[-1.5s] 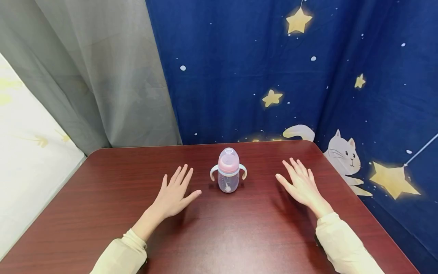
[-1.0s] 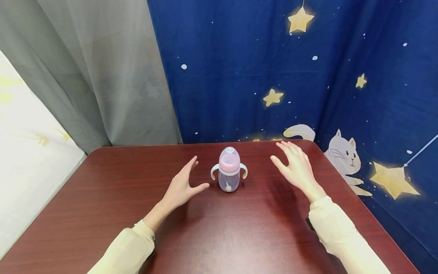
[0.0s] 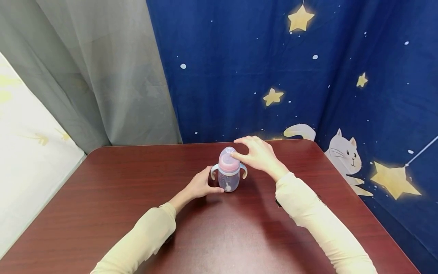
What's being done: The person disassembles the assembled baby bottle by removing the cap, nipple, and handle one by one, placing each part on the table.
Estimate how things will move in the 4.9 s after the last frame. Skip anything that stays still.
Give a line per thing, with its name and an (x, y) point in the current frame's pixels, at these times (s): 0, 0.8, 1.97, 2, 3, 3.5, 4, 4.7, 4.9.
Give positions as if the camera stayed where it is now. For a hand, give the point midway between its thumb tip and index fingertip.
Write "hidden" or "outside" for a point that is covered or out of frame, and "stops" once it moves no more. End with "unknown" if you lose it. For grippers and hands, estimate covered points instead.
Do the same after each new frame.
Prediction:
clear baby bottle with handles: (229, 179) (229, 179) (220, 171) (220, 171) (220, 174) (221, 177) (221, 181) stops
clear dome bottle cap: (229, 155) (229, 155) (234, 148) (234, 148) (246, 155) (249, 163) (250, 170) (252, 174) (252, 175)
nipple with pink screw ring: (229, 164) (228, 162) (228, 155) (228, 155) (237, 160) (241, 167) (243, 172) (243, 176) (244, 177)
left hand: (216, 181) (217, 180) (216, 171) (216, 171) (216, 177) (217, 181) (218, 184) (216, 187) (216, 188)
right hand: (229, 148) (220, 156) (226, 149) (226, 149) (238, 156) (237, 167) (237, 173) (238, 177) (239, 177)

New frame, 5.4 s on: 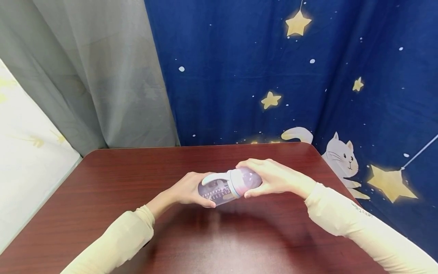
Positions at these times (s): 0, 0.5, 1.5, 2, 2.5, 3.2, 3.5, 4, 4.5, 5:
clear baby bottle with handles: (218, 188) (218, 189) (210, 191) (211, 183) (209, 182) stops
clear dome bottle cap: (250, 180) (250, 182) (262, 174) (265, 165) (272, 160) (285, 151) (289, 149) (288, 151) (289, 154) (292, 157)
nipple with pink screw ring: (243, 181) (242, 184) (235, 183) (236, 175) (233, 173) (232, 172) (230, 170) stops
left hand: (214, 193) (213, 194) (208, 194) (206, 188) (204, 187) stops
right hand: (238, 183) (236, 186) (247, 178) (253, 168) (261, 162) (274, 154) (280, 152) (280, 154) (285, 155) (287, 159)

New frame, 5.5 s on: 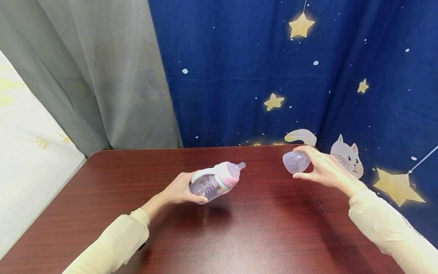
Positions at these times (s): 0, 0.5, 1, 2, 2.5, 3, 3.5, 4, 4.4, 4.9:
clear dome bottle cap: (296, 162) (296, 165) (297, 169) (295, 179) (294, 186) (293, 189) (292, 192) stops
right hand: (291, 164) (291, 168) (292, 172) (291, 182) (289, 188) (287, 192) (287, 194) stops

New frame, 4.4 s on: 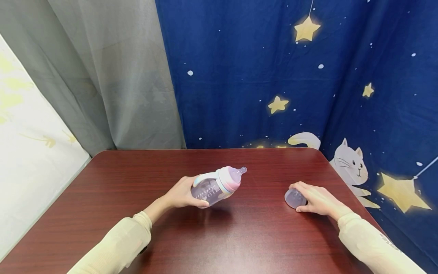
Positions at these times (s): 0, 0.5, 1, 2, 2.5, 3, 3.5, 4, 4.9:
nipple with pink screw ring: (233, 177) (232, 177) (233, 177) (234, 177) (235, 179) (236, 180) (238, 180) (238, 181) (240, 184)
right hand: (289, 200) (288, 200) (288, 197) (273, 178) (263, 176) (248, 176) (239, 181) (235, 184) (231, 186)

